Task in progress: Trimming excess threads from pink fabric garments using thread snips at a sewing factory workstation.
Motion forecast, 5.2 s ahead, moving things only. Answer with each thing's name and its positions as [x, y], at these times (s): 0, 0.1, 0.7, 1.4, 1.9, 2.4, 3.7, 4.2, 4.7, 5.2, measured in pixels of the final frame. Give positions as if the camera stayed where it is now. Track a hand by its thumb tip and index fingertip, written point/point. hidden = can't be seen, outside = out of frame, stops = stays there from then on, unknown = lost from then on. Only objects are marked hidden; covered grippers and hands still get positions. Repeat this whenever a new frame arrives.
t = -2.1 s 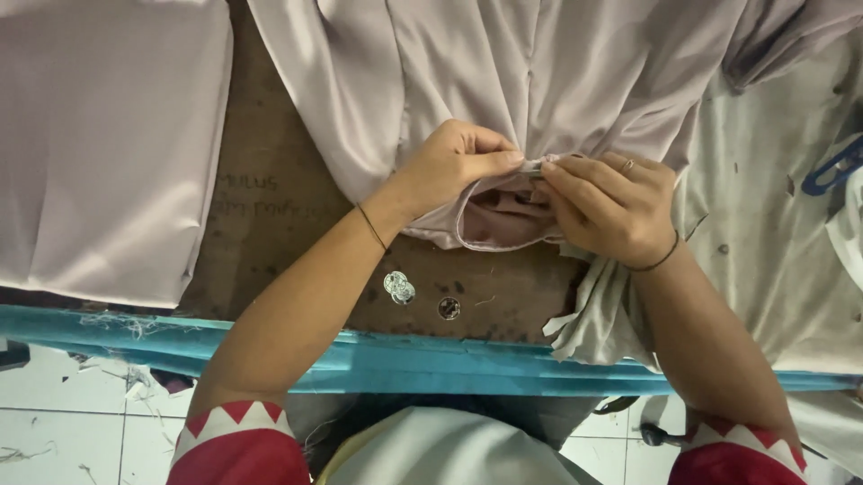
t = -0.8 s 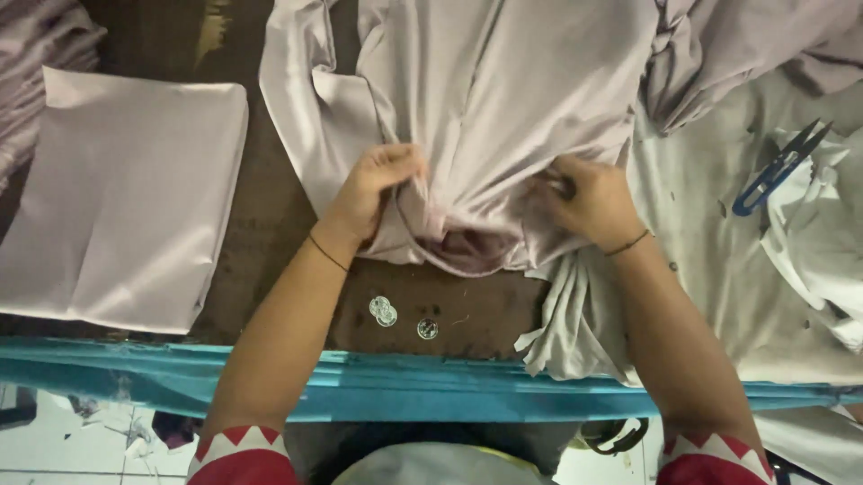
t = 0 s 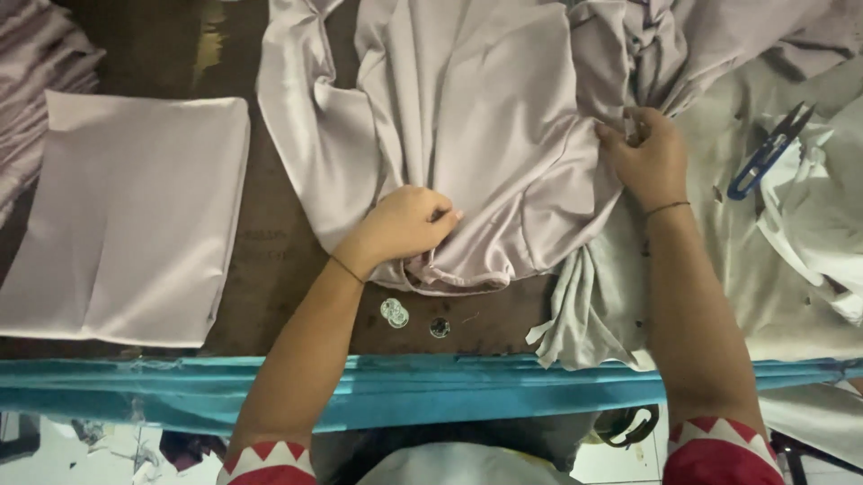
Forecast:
pink satin long-sleeved blouse: [485, 128] [484, 128] [454, 149] [395, 119] [408, 133] [418, 130] [423, 134] [422, 167] [414, 146] [427, 150]
red-handled thread snips: [634, 131] [642, 125] outside [735, 48] outside [569, 25] outside outside outside [602, 15]
left hand: [458, 214]/[423, 234] [453, 215]/[419, 230] outside/[517, 42] outside [426, 24]/[451, 15] outside [427, 26]/outside [493, 81]/outside outside/[467, 6] [475, 38]/outside
right hand: [602, 126]/[624, 115] [611, 118]/[629, 111] outside outside [499, 8]/outside [487, 32]/[525, 37] [533, 2]/outside outside/[528, 9] outside [513, 7]/[524, 24]

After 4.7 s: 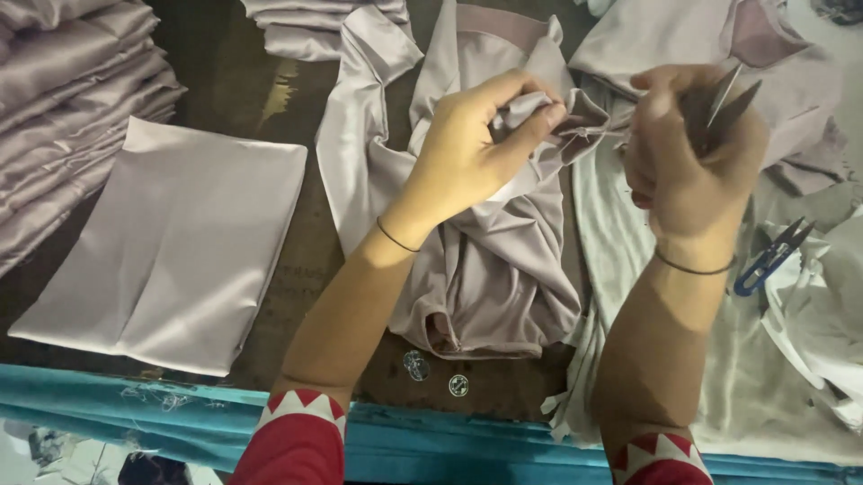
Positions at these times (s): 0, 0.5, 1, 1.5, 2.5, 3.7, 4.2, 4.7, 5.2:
pink satin long-sleeved blouse: [492, 222] [499, 226] [496, 215] [495, 222] [508, 239] [501, 239] [484, 247] [474, 249] [485, 239]
red-handled thread snips: [711, 119] [666, 143] [655, 106] [606, 147] [615, 174] [608, 174] [626, 174] [621, 176] [629, 167]
left hand: [562, 115]/[556, 120] [564, 147]/[594, 102] [545, 118]/[545, 105] [545, 137]/[552, 117] [551, 158]/[569, 152] [551, 160]/[564, 154] [554, 173]/[573, 164] [547, 172]/[567, 168] [557, 162]/[575, 150]
right hand: [651, 89]/[639, 92] [590, 124]/[597, 138] [689, 100]/[612, 56] [587, 155]/[591, 127] [581, 177]/[581, 158] [575, 175]/[577, 152] [576, 171]/[583, 153] [575, 180]/[586, 158] [590, 175]/[597, 147]

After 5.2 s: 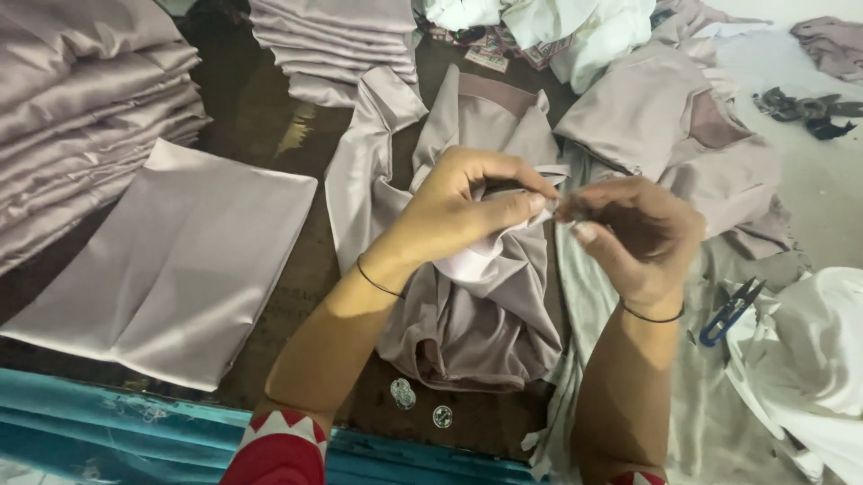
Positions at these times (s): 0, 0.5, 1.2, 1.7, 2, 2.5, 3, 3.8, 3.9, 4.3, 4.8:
pink satin long-sleeved blouse: [479, 267] [486, 258] [495, 263] [499, 264] [495, 269] [497, 282] [511, 258] [499, 244] [492, 246] [480, 243] [498, 245]
red-handled thread snips: [600, 216] [611, 216] [599, 226] [603, 229] [616, 213] [619, 210] [638, 202] [664, 201] [645, 201] [630, 194] [594, 173]
left hand: [542, 205]/[557, 197] [555, 193]/[569, 166] [562, 221]/[577, 175] [565, 220]/[579, 174] [562, 217]/[574, 155] [560, 218]/[574, 142] [554, 197]/[574, 148] [513, 149]/[508, 175] [510, 143]/[509, 169] [495, 122]/[508, 132] [495, 128]/[509, 136]
right hand: [568, 220]/[575, 198] [585, 213]/[592, 197] [578, 229]/[579, 210] [586, 226]/[584, 209] [619, 220]/[598, 193] [573, 212]/[576, 199] [603, 194]/[615, 200] [597, 194]/[608, 204] [574, 197]/[598, 208] [594, 167]/[593, 192] [561, 160]/[556, 182]

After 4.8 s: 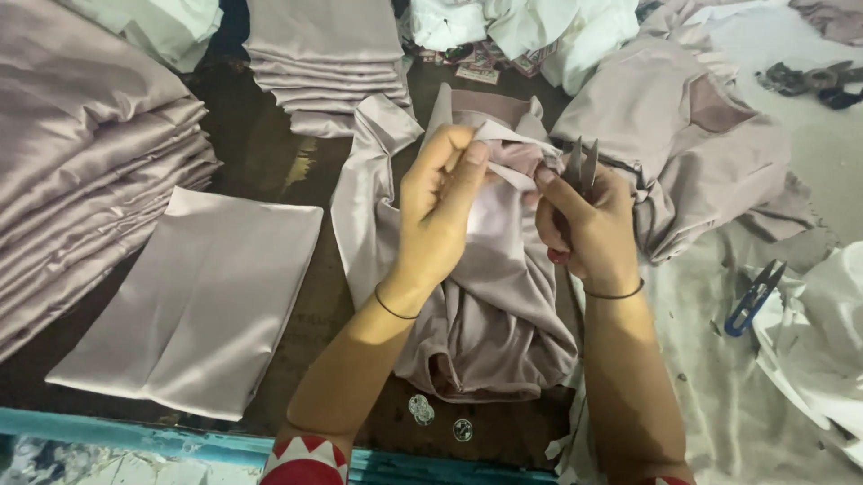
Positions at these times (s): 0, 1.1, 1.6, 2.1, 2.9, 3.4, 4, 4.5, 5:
red-handled thread snips: [580, 175] [606, 175] hidden hidden [546, 240] [629, 161] [590, 161] [618, 177] [590, 183]
left hand: [471, 146]/[487, 151] [460, 143]/[463, 156] [475, 146]/[482, 155] [394, 182]/[365, 163] [483, 233]/[479, 227] [488, 161]/[484, 160] [520, 221]/[529, 142] [517, 170]/[520, 145] [507, 161]/[510, 165]
right hand: [546, 166]/[545, 188] [587, 186]/[566, 190] unknown

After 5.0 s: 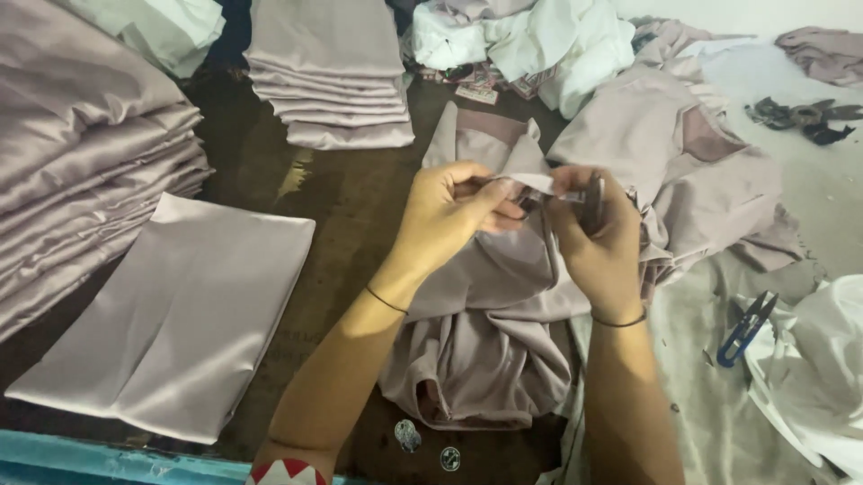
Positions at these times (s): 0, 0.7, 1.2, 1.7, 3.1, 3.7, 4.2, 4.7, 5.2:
pink satin long-sleeved blouse: [488, 269] [480, 271] [481, 277] [492, 282] [489, 275] [495, 277] [502, 285] stops
red-handled thread snips: [593, 206] [565, 212] [583, 197] [654, 205] [562, 214] [575, 219] [580, 235] [581, 240] [601, 238]
left hand: [511, 180]/[513, 184] [504, 177]/[501, 194] [537, 212]/[530, 163] [521, 189]/[527, 198] [509, 191]/[514, 178] [519, 200]/[531, 191] [525, 222]/[543, 224] [527, 229]/[546, 232] [525, 228]/[541, 232]
right hand: [553, 195]/[558, 174] [514, 220]/[525, 201] [543, 199]/[544, 190] [594, 197]/[601, 185] [533, 220]/[553, 196] [544, 221]/[562, 203] [551, 239]/[562, 217] [552, 239]/[558, 221] [564, 231]/[569, 217]

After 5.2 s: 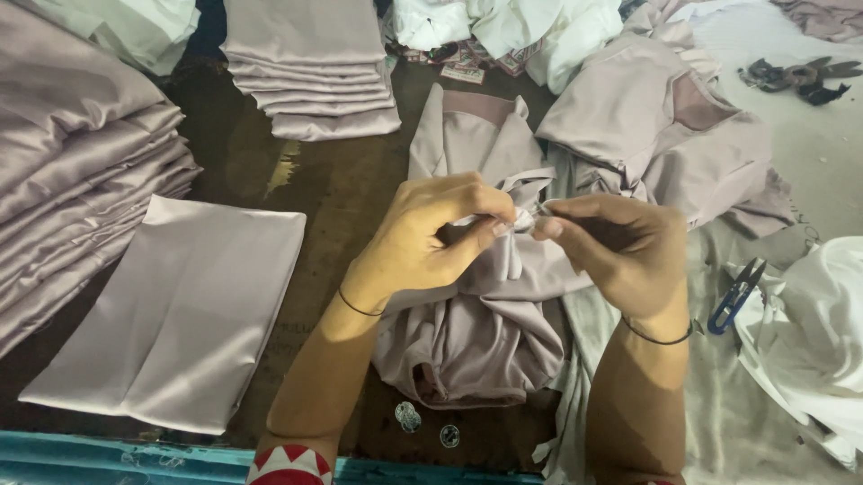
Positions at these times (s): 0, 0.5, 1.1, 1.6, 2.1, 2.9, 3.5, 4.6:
pink satin long-sleeved blouse: [483, 280] [478, 280] [477, 281] [477, 282] [480, 283] [464, 272] [474, 278] [467, 284]
red-handled thread snips: [580, 224] [548, 223] [544, 223] [549, 227] [560, 251] [568, 228] [574, 210] [568, 224]
left hand: [503, 219]/[517, 223] [500, 216]/[515, 220] [499, 219]/[515, 226] [500, 220]/[517, 233] [500, 218]/[526, 240] [496, 199]/[500, 174] [495, 186]/[498, 194] [503, 190]/[510, 202]
right hand: [544, 219]/[548, 205] [537, 234]/[534, 211] [548, 231]/[534, 224] [546, 233]/[541, 226] [544, 233]/[533, 232] [808, 235]/[804, 232] [529, 208]/[539, 211] [535, 220]/[548, 199]

